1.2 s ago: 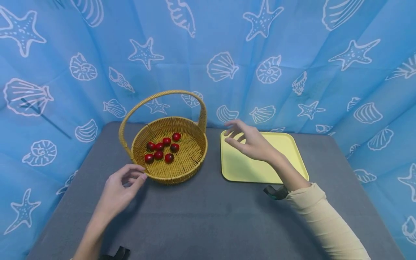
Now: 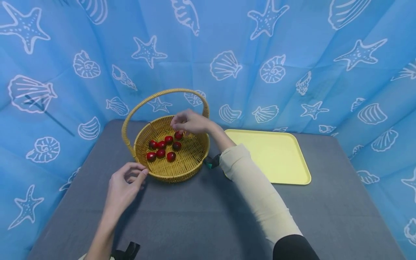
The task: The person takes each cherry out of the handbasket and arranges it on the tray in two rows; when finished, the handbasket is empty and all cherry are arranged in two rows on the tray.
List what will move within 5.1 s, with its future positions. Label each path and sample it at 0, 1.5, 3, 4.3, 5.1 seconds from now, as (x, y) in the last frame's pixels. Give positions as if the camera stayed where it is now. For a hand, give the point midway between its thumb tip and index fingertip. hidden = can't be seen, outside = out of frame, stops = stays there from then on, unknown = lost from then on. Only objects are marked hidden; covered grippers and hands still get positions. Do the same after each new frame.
red cherry: (179, 135) (176, 139) (185, 130) (239, 127) (232, 136)
right hand: (176, 127) (181, 137) (187, 132) (243, 127) (235, 138)

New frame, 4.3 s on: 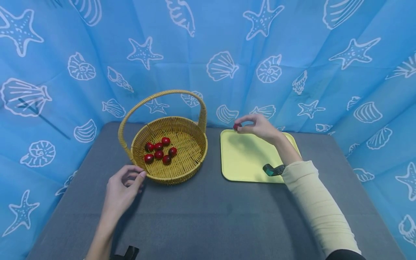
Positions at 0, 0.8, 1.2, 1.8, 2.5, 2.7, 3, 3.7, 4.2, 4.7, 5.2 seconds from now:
red cherry: (236, 127) (230, 136) stops
right hand: (240, 127) (233, 138) (233, 139) (235, 132) (216, 133) (207, 136) (194, 138) (174, 142) (172, 143) (174, 143) (174, 150)

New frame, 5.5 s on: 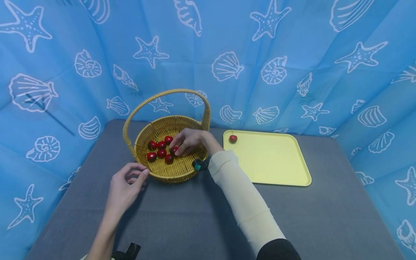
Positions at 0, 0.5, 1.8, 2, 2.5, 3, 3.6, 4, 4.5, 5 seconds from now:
dark red cherry: (174, 150) (174, 148) (189, 143) (196, 142) (225, 134) (247, 134) (249, 138) stops
right hand: (177, 151) (177, 147) (191, 144) (197, 143) (228, 136) (249, 136) (251, 140) (253, 139) (254, 134) (237, 134)

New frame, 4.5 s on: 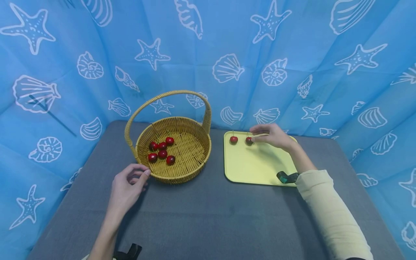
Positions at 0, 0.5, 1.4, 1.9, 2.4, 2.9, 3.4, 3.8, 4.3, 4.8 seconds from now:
right hand: (255, 135) (238, 135) (199, 141) (177, 140) (174, 138) (174, 136) (173, 139) (172, 144) (175, 140) (178, 141)

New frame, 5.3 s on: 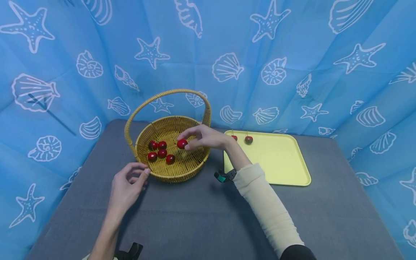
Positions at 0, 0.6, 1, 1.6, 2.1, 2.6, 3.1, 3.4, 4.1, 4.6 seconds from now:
red cherry: (182, 144) (207, 143) (233, 139) (260, 137) (262, 139) stops
right hand: (186, 145) (212, 144) (237, 142) (263, 138) (265, 141) (266, 141) (264, 137) (253, 136) (223, 143) (197, 143)

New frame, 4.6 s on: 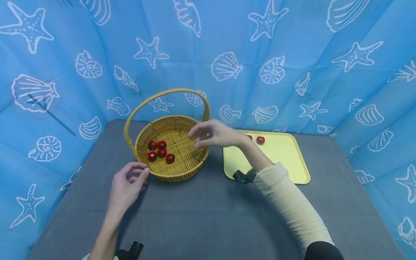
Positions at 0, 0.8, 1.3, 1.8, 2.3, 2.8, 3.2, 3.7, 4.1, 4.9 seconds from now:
red cherry: (170, 158) (170, 158) (170, 158) (170, 158) (169, 161) (170, 155) (176, 150) (189, 147) (205, 142) (251, 133)
right hand: (196, 142) (171, 140) (167, 139) (171, 153) (172, 161) (174, 156) (180, 152) (192, 149) (208, 145) (254, 136)

